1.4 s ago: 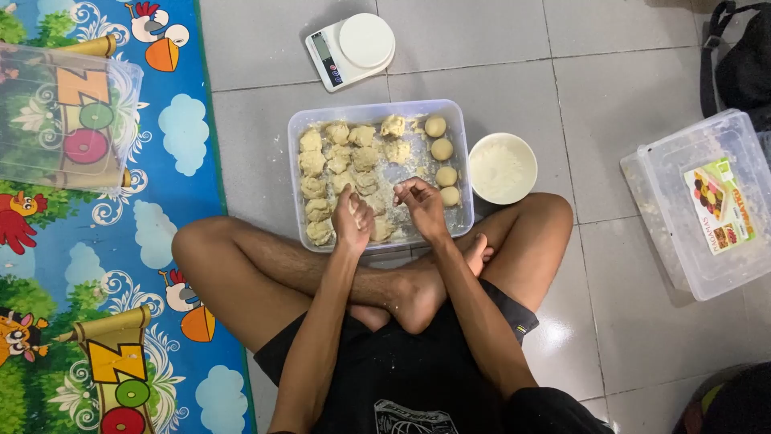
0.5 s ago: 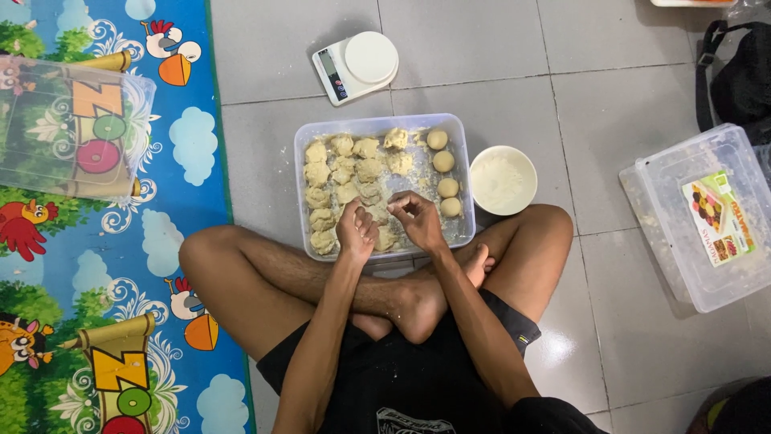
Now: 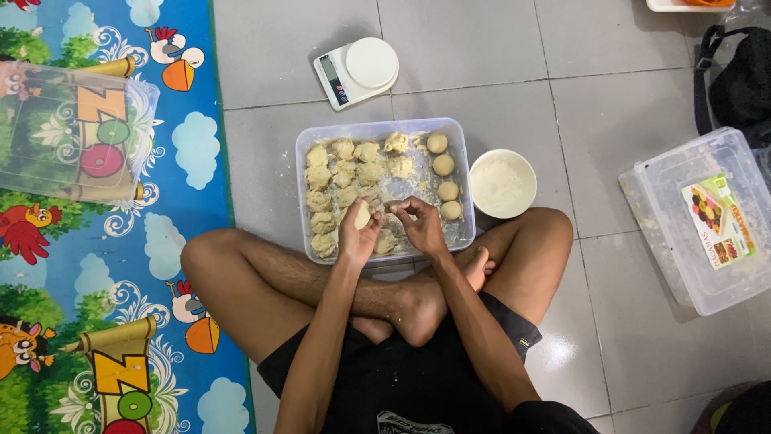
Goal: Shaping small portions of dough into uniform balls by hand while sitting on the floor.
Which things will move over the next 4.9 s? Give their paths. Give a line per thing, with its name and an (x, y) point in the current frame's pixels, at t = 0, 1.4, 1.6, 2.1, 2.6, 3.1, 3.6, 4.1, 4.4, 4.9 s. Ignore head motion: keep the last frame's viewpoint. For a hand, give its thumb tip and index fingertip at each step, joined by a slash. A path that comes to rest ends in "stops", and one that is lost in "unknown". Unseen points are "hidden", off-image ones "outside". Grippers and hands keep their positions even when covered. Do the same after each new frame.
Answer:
pale dough ball: (361, 216) (354, 232) (355, 229) (348, 229) (345, 219) (345, 221) (346, 220) (348, 220) (348, 220) (356, 214)
left hand: (360, 201)/(370, 197) (345, 198)/(349, 226) (349, 201)/(352, 222) (335, 205)/(341, 220) (318, 213)/(333, 210) (320, 214)/(334, 209) (321, 213)/(335, 207) (324, 213)/(337, 208) (325, 211)/(339, 206) (348, 196)/(364, 195)

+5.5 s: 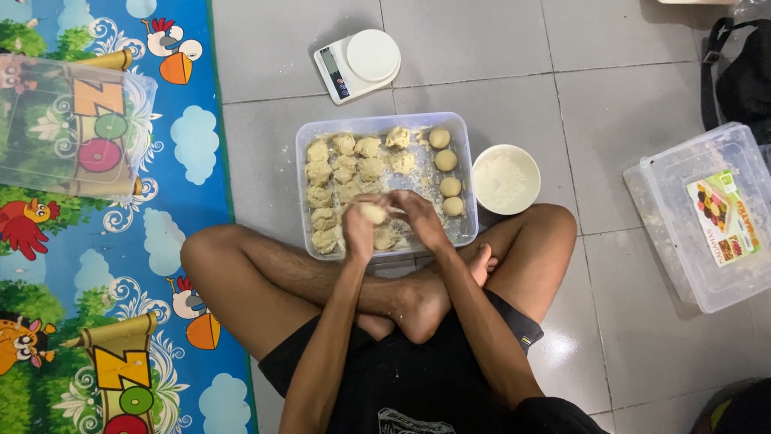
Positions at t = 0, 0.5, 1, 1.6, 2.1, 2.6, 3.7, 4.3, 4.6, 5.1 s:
pale dough ball: (372, 213) (423, 198) (347, 221) (411, 200) (430, 194) (343, 204) (441, 200) (345, 212) (433, 216) (443, 190)
left hand: (355, 198)/(371, 203) (340, 200)/(349, 182) (326, 198)/(345, 190) (271, 183)/(304, 140) (309, 206)/(328, 187) (324, 192)/(341, 182) (313, 211)/(331, 193) (328, 197)/(345, 187) (331, 213)/(363, 178) (315, 208)/(334, 189)
right hand: (397, 192)/(384, 196) (437, 185)/(423, 190) (432, 183)/(413, 180) (441, 171)/(406, 169) (442, 181)/(430, 178) (439, 197)/(418, 192) (455, 185)/(451, 190) (423, 204)/(403, 199) (453, 187)/(430, 191) (504, 167)/(461, 144)

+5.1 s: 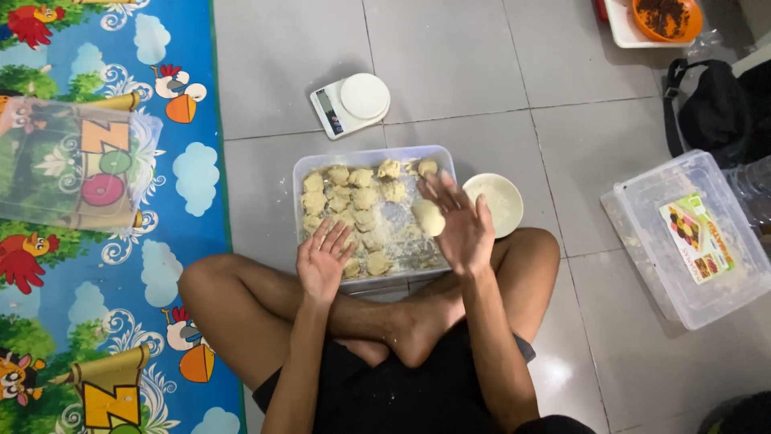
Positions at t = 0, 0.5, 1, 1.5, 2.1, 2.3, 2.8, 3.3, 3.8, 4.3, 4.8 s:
pale dough ball: (429, 217) (365, 246) (431, 233) (335, 241) (426, 240) (433, 221) (348, 242) (439, 237) (317, 246) (433, 240) (328, 253)
left hand: (309, 238)/(328, 220) (343, 226)/(362, 216) (322, 239)/(339, 223) (320, 224)/(334, 218) (326, 239)/(343, 221) (323, 239)/(339, 223) (323, 228)/(348, 214) (333, 244)/(347, 231) (303, 235)/(317, 227) (342, 238)/(356, 221) (314, 239)/(330, 231)
right hand: (483, 195)/(444, 175) (418, 230)/(398, 227) (439, 222)/(432, 220) (448, 216)/(428, 205) (440, 227)/(431, 228) (457, 212)/(445, 207) (414, 236)/(394, 231) (443, 222)/(438, 225) (430, 225)/(427, 204) (447, 229)/(435, 224) (446, 222)/(425, 215)

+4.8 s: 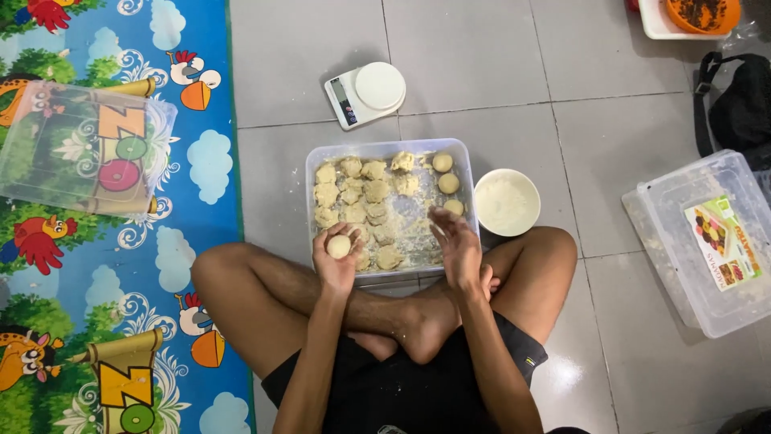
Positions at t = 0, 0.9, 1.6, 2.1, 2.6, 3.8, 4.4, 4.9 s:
pale dough ball: (339, 246) (354, 253) (457, 225) (416, 241) (381, 250) (409, 236) (367, 256) (465, 236)
left hand: (324, 231)/(341, 223) (332, 231)/(356, 222) (337, 236)/(354, 221) (369, 248)/(396, 213) (348, 236)/(369, 222) (370, 233)/(392, 210) (348, 240)/(367, 228) (347, 242)/(365, 224)
right hand: (459, 219)/(438, 210) (451, 221)/(427, 213) (474, 222)/(462, 216) (439, 225)/(410, 220) (439, 236)/(419, 229) (433, 225)/(407, 225) (436, 228)/(417, 221) (475, 225)/(471, 225)

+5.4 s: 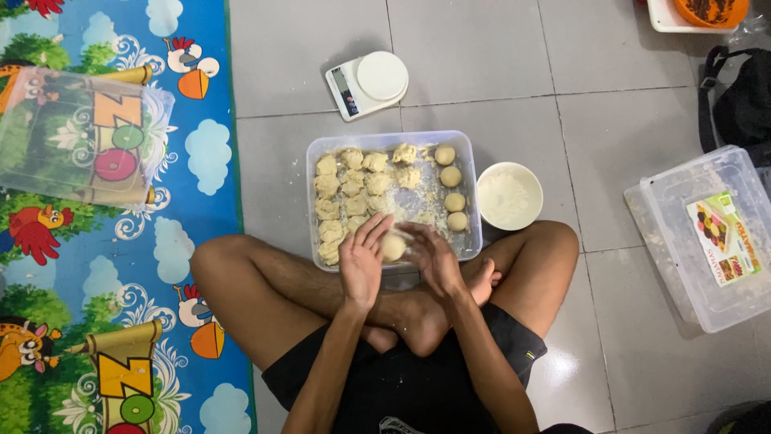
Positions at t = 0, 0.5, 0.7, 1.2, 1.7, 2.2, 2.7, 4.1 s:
pale dough ball: (392, 247) (475, 233) (380, 256) (467, 237) (367, 253) (606, 218) (345, 249) hidden
left hand: (346, 233)/(378, 210) (349, 240)/(373, 224) (364, 234)/(388, 230) (359, 237)/(381, 217) (345, 234)/(370, 219) (299, 235)/(323, 213) (319, 227)/(339, 217) (351, 218)/(350, 248)
right hand: (430, 224)/(403, 223) (493, 225)/(484, 222) (457, 235)/(432, 227) (479, 224)/(472, 222) (440, 241)/(415, 223) (639, 214)/(615, 195) (402, 262)/(388, 250) (411, 247)/(392, 230)

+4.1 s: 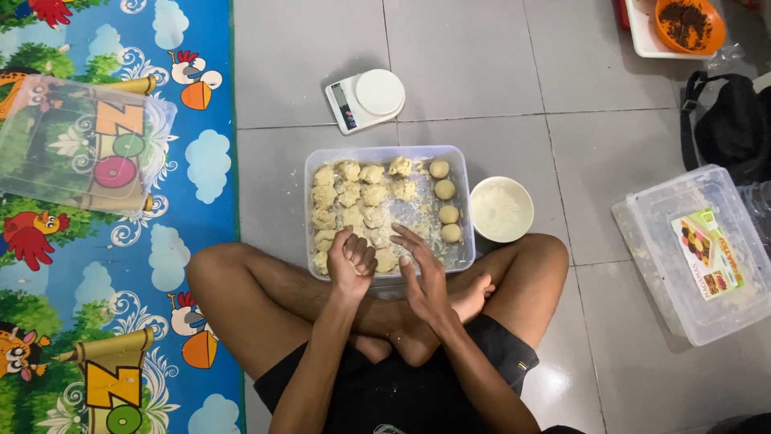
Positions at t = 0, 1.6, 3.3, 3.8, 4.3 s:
pale dough ball: hidden (389, 258) (423, 265) (425, 266) (429, 271)
left hand: (348, 227)/(347, 256) (378, 227)/(398, 169) (360, 284)/(370, 198) (397, 265)/(408, 217) (388, 303)/(408, 210)
right hand: (407, 254)/(389, 238) (387, 289)/(402, 209) (489, 268)/(434, 172) (432, 246)/(446, 157) (473, 258)/(454, 163)

